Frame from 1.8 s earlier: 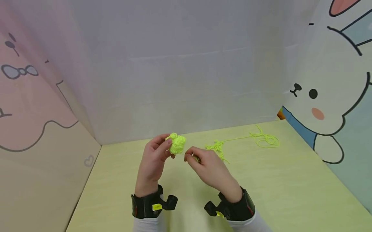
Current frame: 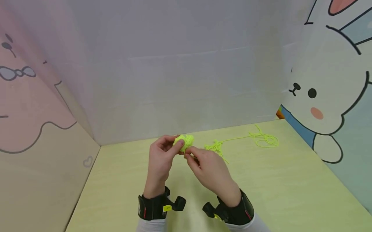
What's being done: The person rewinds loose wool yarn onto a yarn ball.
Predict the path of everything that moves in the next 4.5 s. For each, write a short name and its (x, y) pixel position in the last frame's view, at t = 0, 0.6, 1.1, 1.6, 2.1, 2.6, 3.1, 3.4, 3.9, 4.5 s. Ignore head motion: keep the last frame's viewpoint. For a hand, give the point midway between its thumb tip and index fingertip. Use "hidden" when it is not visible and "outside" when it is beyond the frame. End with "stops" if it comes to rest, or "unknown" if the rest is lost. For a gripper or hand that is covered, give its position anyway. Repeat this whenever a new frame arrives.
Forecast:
neon yellow-green yarn ball: (184, 142) (184, 155) (179, 173) (183, 165) (180, 153) (183, 147) (178, 145) (179, 147) (184, 165) (183, 156)
left hand: (181, 141) (181, 149) (182, 168) (184, 163) (182, 148) (180, 142) (174, 141) (175, 142) (184, 157) (182, 155)
right hand: (185, 158) (187, 160) (194, 157) (190, 156) (183, 161) (182, 161) (182, 164) (182, 163) (189, 157) (192, 151)

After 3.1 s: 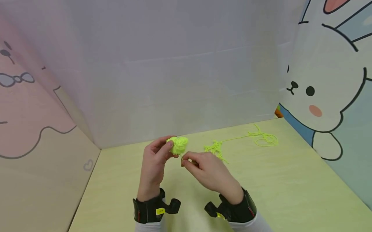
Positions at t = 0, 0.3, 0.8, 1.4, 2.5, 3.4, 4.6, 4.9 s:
neon yellow-green yarn ball: (178, 145) (179, 147) (184, 165) (183, 156) (173, 139) (183, 164) (180, 145) (182, 142)
left hand: (174, 141) (175, 142) (184, 158) (182, 155) (168, 140) (183, 158) (178, 142) (177, 137)
right hand: (182, 165) (183, 163) (190, 157) (192, 151) (186, 157) (190, 154) (182, 158) (180, 160)

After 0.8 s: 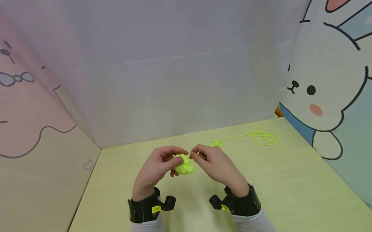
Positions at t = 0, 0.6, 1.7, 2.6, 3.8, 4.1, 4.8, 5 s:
neon yellow-green yarn ball: (184, 164) (184, 156) (174, 139) (183, 164) (180, 145) (182, 142) (184, 152) (185, 156)
left hand: (185, 157) (182, 155) (168, 139) (183, 157) (179, 141) (177, 137) (179, 144) (183, 149)
right hand: (190, 157) (192, 151) (186, 157) (190, 154) (182, 157) (180, 160) (187, 159) (190, 154)

